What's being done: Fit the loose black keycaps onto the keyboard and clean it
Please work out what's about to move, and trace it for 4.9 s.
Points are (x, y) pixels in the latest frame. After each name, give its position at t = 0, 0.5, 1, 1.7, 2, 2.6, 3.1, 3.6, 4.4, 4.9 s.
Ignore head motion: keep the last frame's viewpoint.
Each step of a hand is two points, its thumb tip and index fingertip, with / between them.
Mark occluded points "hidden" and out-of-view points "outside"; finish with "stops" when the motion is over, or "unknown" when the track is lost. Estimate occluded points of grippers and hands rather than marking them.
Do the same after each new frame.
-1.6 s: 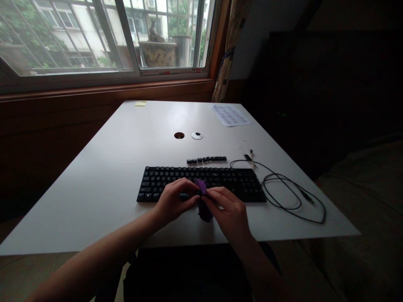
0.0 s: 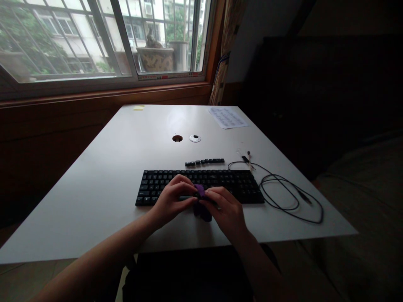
purple cleaning cloth: (201, 202) (201, 203) (201, 203) (202, 204) (202, 204) (201, 204) (205, 201) (202, 203) (204, 200) (257, 184)
right hand: (203, 201)/(201, 195) (204, 203)/(202, 199) (204, 203)/(202, 200) (204, 202)/(202, 199) (204, 202)/(202, 198) (207, 202)/(200, 199) (211, 198)/(208, 193) (208, 202)/(202, 196) (213, 199)/(205, 192) (269, 179)/(269, 172)

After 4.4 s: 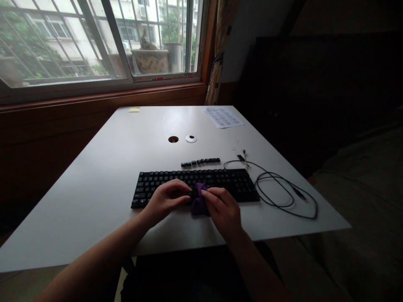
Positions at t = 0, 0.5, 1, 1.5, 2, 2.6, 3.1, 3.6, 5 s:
purple cleaning cloth: (200, 200) (252, 182) stops
left hand: (191, 198)/(191, 193) (190, 202)/(193, 198) (190, 202)/(193, 198) (187, 202)/(189, 191) (144, 176)/(146, 168) (141, 176)/(144, 172) stops
right hand: (208, 199)/(200, 192) (262, 176)/(262, 170) (212, 205)/(200, 198) (205, 205)/(194, 199) (205, 207)/(194, 197) (204, 211)/(193, 199) (204, 209)/(193, 199) (203, 209)/(193, 198) (197, 195)/(185, 189)

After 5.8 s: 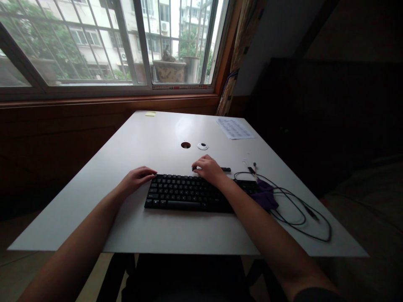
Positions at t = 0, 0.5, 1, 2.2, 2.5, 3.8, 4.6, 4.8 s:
purple cleaning cloth: (264, 196) (264, 196) (264, 196) (264, 196) (264, 196) (262, 192) (212, 217) (211, 217)
black keycap: (195, 169) (212, 200) (211, 205) (213, 200) (207, 195) (197, 193) (198, 200) (198, 200)
left hand: (155, 176)/(157, 175) (155, 176)/(157, 175) (155, 176)/(157, 174) (180, 192)/(183, 191) (206, 199)/(204, 196) (197, 196)/(196, 194) (196, 204)/(198, 202) (195, 205)/(198, 203)
right hand: (195, 171)/(193, 169) (214, 202)/(212, 199) (214, 210)/(208, 207) (215, 203)/(217, 198) (210, 198)/(211, 193) (258, 195)/(261, 200) (202, 202)/(202, 201) (201, 200)/(202, 201)

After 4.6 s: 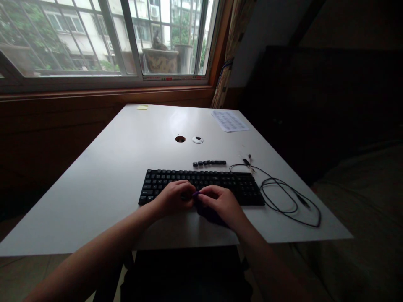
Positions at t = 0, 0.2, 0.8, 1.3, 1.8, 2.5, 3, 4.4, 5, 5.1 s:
purple cleaning cloth: (208, 211) (207, 210) (218, 203) (207, 210) (206, 209) (206, 207) (206, 206) (211, 204) (208, 205) (211, 205)
black keycap: (194, 195) (193, 194) (195, 197) (193, 196) (194, 194) (195, 189) (196, 188) (192, 181) (192, 182) (189, 178)
left hand: (192, 198)/(194, 197) (191, 199)/(194, 197) (193, 199)/(194, 197) (192, 197)/(194, 196) (194, 198)/(195, 197) (193, 192)/(193, 188) (195, 192)/(194, 185) (190, 183)/(190, 179) (191, 184)/(188, 181) (189, 180)/(186, 178)
right hand: (198, 196)/(198, 195) (197, 194)/(197, 195) (216, 181)/(218, 182) (199, 194)/(198, 195) (199, 190)/(200, 193) (200, 190)/(198, 188) (202, 190)/(205, 185) (210, 188)/(207, 184) (204, 189)/(196, 186) (211, 188)/(204, 184)

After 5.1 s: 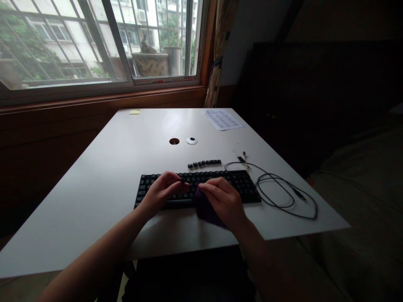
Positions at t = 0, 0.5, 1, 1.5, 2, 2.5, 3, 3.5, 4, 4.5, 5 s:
purple cleaning cloth: (206, 207) (267, 174) (258, 181) stops
black keycap: (183, 180) (183, 180) (187, 187) (190, 196) (206, 200) (204, 201) (202, 201) stops
left hand: (182, 183)/(180, 181) (184, 183)/(183, 180) (188, 191)/(187, 184) (190, 200)/(191, 192) (178, 184)/(181, 182) (173, 181)/(175, 181) (172, 181)/(174, 179) (160, 182)/(162, 175) (147, 182)/(150, 177) (144, 182)/(147, 177) (143, 183)/(146, 179)
right hand: (206, 190)/(198, 186) (282, 160)/(285, 152) (195, 198)/(191, 188) (193, 202)/(190, 197) (209, 203)/(207, 198) (207, 202)/(205, 198) (209, 208)/(204, 196) (213, 208)/(202, 199) (217, 212)/(203, 203) (215, 213)/(203, 204) (213, 207)/(200, 202)

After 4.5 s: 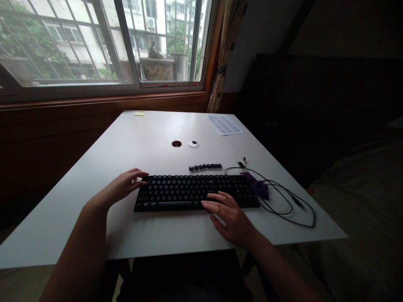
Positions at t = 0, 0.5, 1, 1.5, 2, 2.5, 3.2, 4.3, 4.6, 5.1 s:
black keycap: (191, 169) (191, 169) (191, 169) (191, 169) (191, 168) (196, 173) (208, 201) stops
right hand: (214, 215)/(203, 206) (212, 209)/(200, 204) (211, 209)/(200, 204) (211, 198)/(204, 194) (193, 169)/(191, 167) (199, 175)/(196, 174) (212, 205)/(207, 203) (212, 204)/(209, 202) (212, 204)/(208, 203) (214, 207)/(206, 203)

